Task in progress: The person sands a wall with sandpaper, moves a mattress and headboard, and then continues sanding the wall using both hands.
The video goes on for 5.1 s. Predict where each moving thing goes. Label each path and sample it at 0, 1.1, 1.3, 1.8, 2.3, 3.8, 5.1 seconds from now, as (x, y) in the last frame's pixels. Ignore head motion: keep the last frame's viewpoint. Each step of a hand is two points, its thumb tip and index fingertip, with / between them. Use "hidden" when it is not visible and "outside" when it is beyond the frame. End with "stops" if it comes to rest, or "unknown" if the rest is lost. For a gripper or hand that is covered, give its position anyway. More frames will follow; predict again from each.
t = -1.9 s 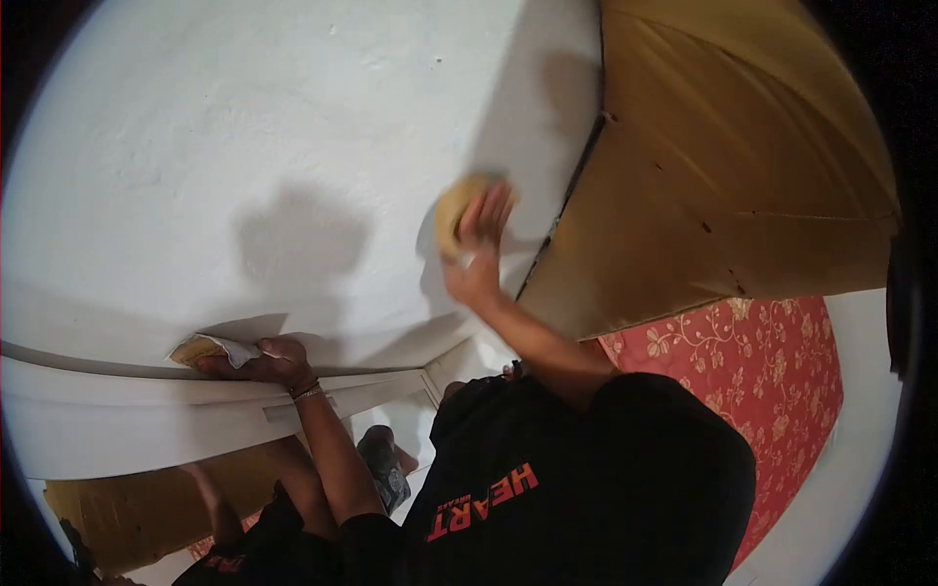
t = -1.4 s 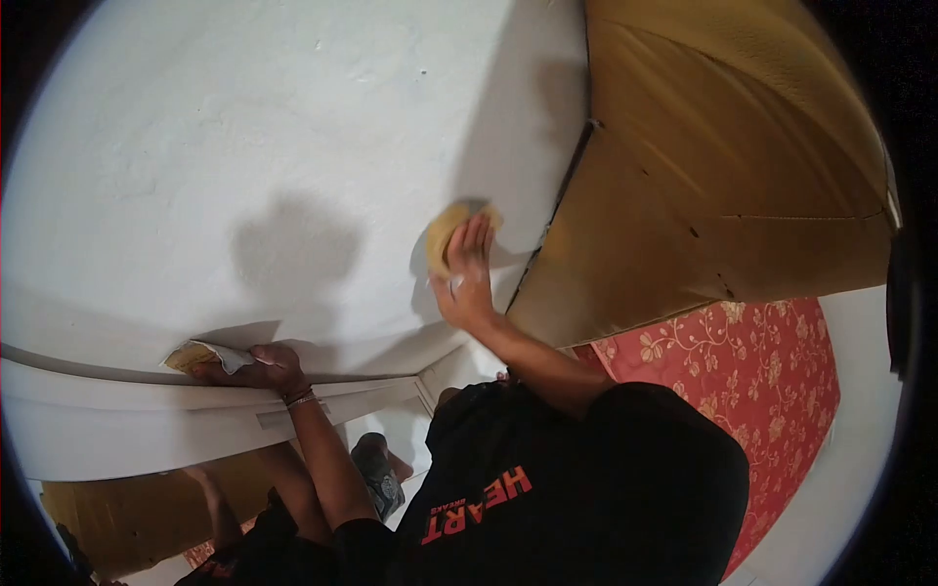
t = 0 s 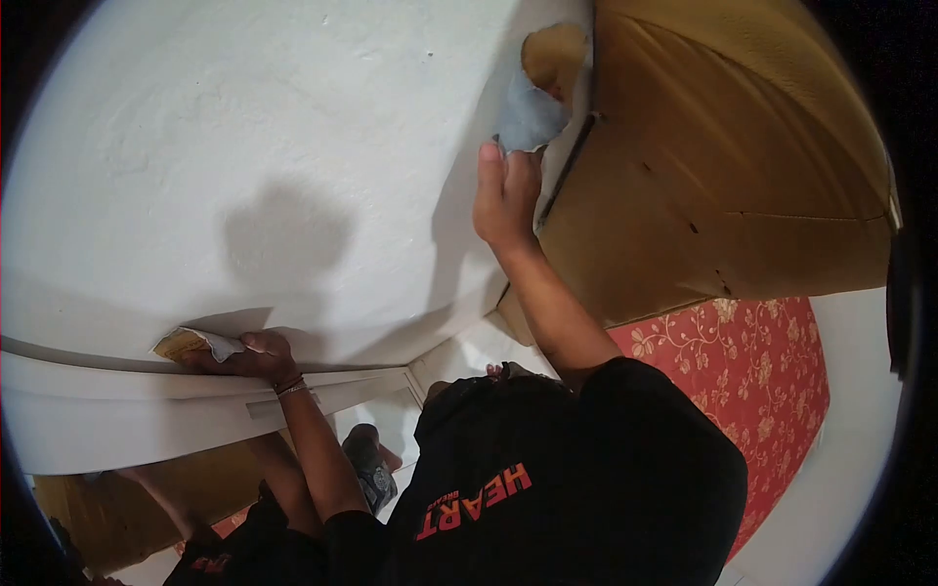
gray and yellow sandpaper sheet: (539, 91) (486, 88) (397, 266) (396, 271) (408, 272) (493, 200) (333, 180)
triangular gray and yellow sandpaper sheet: hidden (196, 345) (196, 342) (195, 342) (196, 341) (119, 274) (150, 337)
right hand: (472, 155)/(514, 108) (409, 136)/(471, 69) (391, 290)/(372, 262) (392, 301)/(366, 274) (409, 298)/(384, 267) (459, 224)/(481, 181) (314, 225)/(272, 175)

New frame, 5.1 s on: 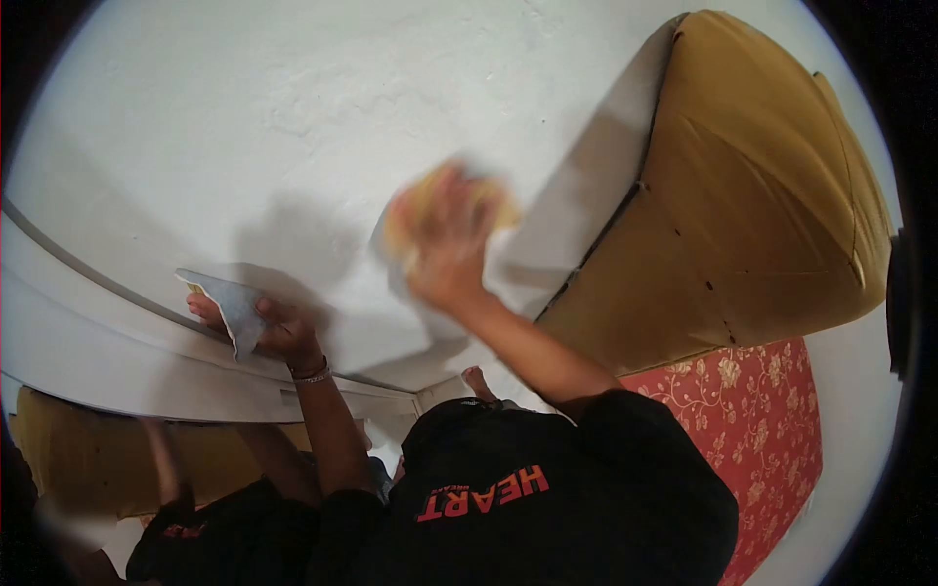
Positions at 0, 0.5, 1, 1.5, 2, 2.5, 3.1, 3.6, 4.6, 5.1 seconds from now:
gray and yellow sandpaper sheet: (444, 209) (394, 250) (351, 261) (373, 229) (434, 264) (455, 273) (601, 40) (555, 113) (554, 158) (525, 146)
triangular gray and yellow sandpaper sheet: (232, 306) (217, 325) stops
left hand: (260, 298)/(195, 307) (246, 312)/(203, 315) (250, 309)/(213, 314) (252, 305)/(201, 315) (247, 310)/(207, 311) (249, 310)/(209, 309) (248, 311)/(212, 311) (252, 311)/(210, 312) (258, 306)/(213, 305) (258, 306)/(219, 305)
right hand: (413, 244)/(397, 192) (365, 288)/(343, 252) (342, 283)/(312, 267) (353, 255)/(320, 226) (416, 289)/(405, 257) (439, 294)/(429, 269) (524, 75)/(562, 18) (504, 147)/(541, 91) (474, 204)/(516, 144) (458, 199)/(500, 140)

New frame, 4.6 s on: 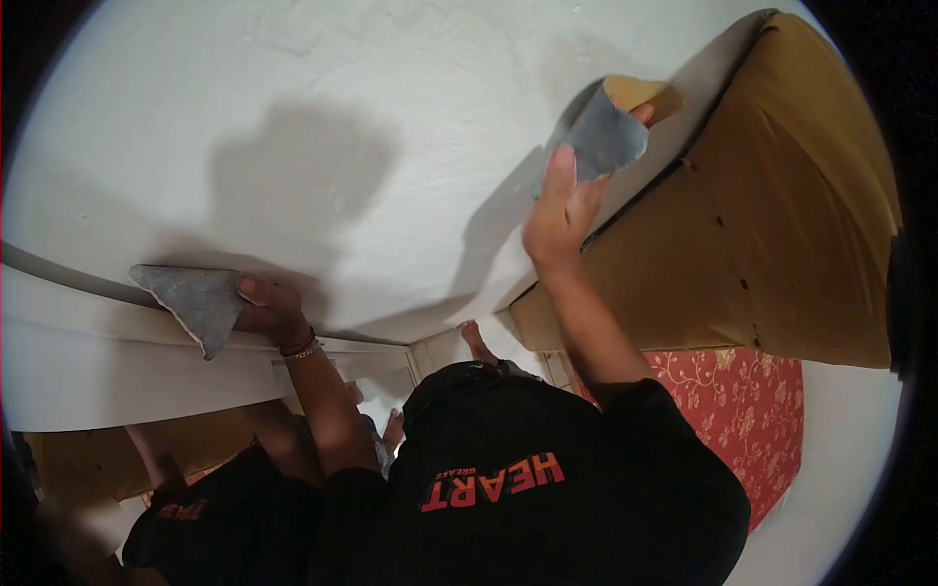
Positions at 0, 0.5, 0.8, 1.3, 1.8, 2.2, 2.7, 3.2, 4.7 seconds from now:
gray and yellow sandpaper sheet: (616, 125) (591, 106) (456, 239) (450, 199) (478, 73) (458, 236) (442, 256) (450, 240) (465, 242)
right hand: (511, 164)/(571, 100) (499, 157)/(559, 92) (445, 269)/(429, 237) (428, 238)/(418, 193) (439, 164)/(448, 76) (455, 254)/(436, 228) (448, 275)/(432, 249) (444, 261)/(437, 229) (454, 271)/(451, 237)

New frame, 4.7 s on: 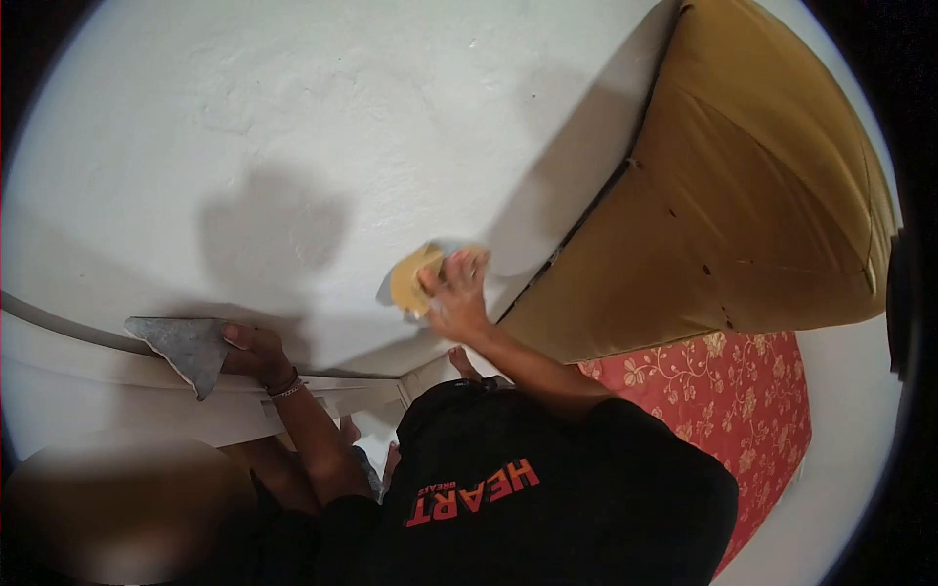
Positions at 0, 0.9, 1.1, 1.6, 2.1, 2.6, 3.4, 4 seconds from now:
gray and yellow sandpaper sheet: (431, 274) (441, 223) (459, 205) (465, 339) (621, 400) (654, 425) (604, 572) outside
triangular gray and yellow sandpaper sheet: (188, 349) (190, 346) (186, 340) (186, 323) (461, 173) (504, 243) (648, 467) (670, 513)
left hand: (225, 324)/(184, 326) (227, 324)/(188, 321) (226, 323)/(185, 328) (227, 307)/(182, 315) (478, 165)/(430, 156) (521, 246)/(502, 237) (601, 420)/(597, 406) (674, 517)/(664, 512)
right hand: (424, 304)/(416, 271) (408, 272)/(420, 229) (449, 245)/(465, 194) (473, 355)/(470, 332) (614, 412)/(610, 418) (650, 432)/(643, 437) (599, 573)/(591, 572) outside

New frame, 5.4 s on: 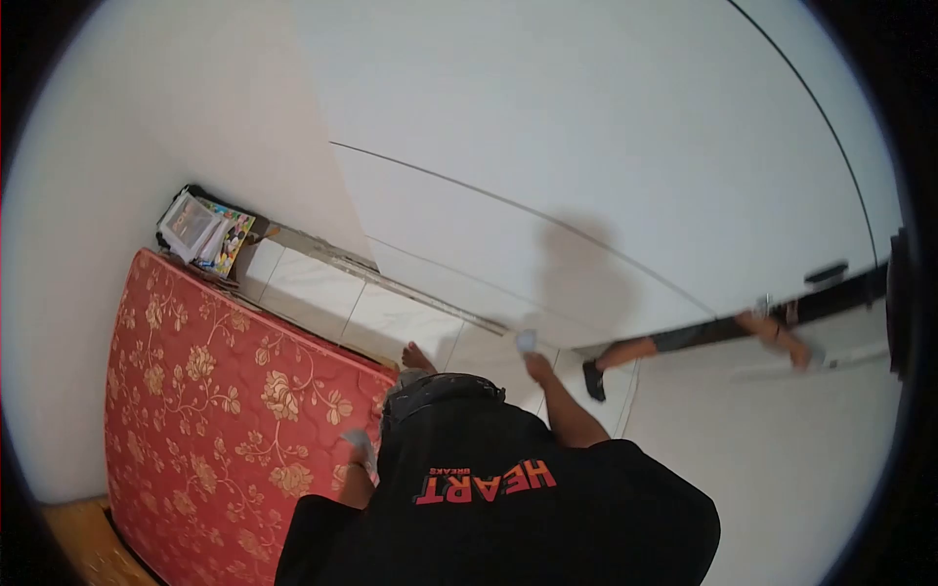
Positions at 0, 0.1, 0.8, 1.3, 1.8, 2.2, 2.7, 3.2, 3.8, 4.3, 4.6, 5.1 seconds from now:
gray and yellow sandpaper sheet: (526, 341) (506, 340) (404, 250) (336, 219) (276, 193) (275, 187) (283, 149) hidden outside (189, 12) outside (262, 3)
triangular gray and yellow sandpaper sheet: (356, 441) (346, 410) (343, 431) (264, 376) (223, 338) (175, 298) (120, 70) hidden outside (149, 35) (127, 44) (132, 39)
left hand: (353, 421)/(357, 420) (349, 402)/(350, 401) (335, 408)/(344, 413) (264, 372)/(278, 377) (231, 336)/(237, 345) (186, 291)/(185, 294) (123, 73)/(122, 73) unknown
right hand: (520, 353)/(522, 358) (505, 350)/(508, 355) (401, 261)/(409, 264) (333, 225)/(346, 227) (273, 198)/(286, 202) (271, 184)/(283, 186) (279, 140)/(289, 141) unknown

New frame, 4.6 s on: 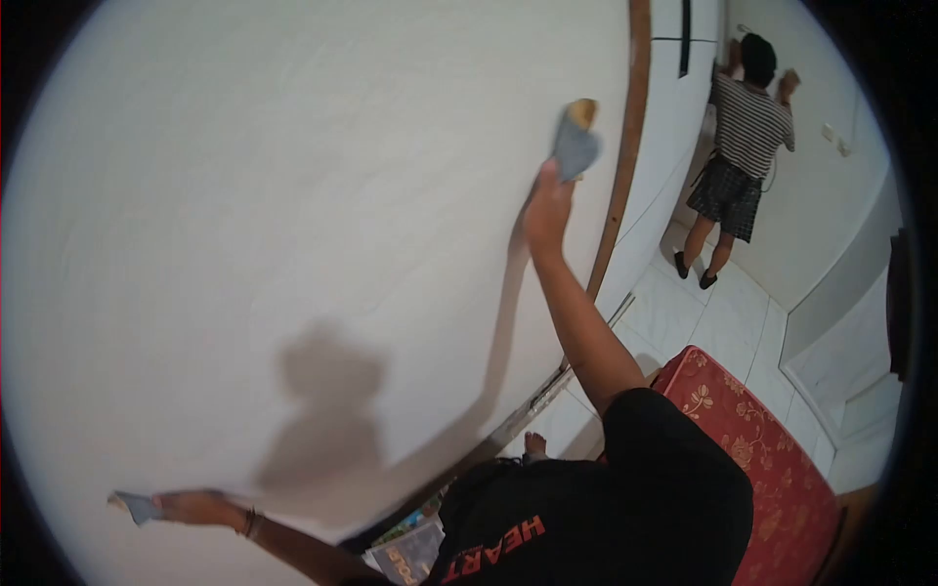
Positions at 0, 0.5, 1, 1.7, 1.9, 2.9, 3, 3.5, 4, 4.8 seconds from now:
gray and yellow sandpaper sheet: (576, 141) (591, 147) (587, 187) (453, 367) (561, 262) (520, 285) (581, 207) (574, 213) (569, 229) (421, 320)
triangular gray and yellow sandpaper sheet: (136, 507) (139, 488) (183, 507) (340, 450) (269, 527) (275, 486) (210, 519) (205, 515) (225, 517) (306, 392)
left hand: (157, 492)/(151, 498) (164, 472)/(160, 478) (215, 487)/(214, 477) (359, 448)/(330, 446) (280, 514)/(270, 519) (296, 476)/(271, 479) (235, 501)/(236, 493) (228, 500)/(219, 502) (247, 503)/(247, 499) (305, 404)/(259, 420)
right hand: (534, 175)/(546, 162) (550, 176)/(549, 180) (550, 213)/(539, 216) (453, 390)/(436, 371) (533, 288)/(538, 277) (511, 307)/(510, 281) (557, 236)/(554, 226) (549, 242)/(559, 227) (542, 256)/(549, 242) (449, 315)/(455, 274)

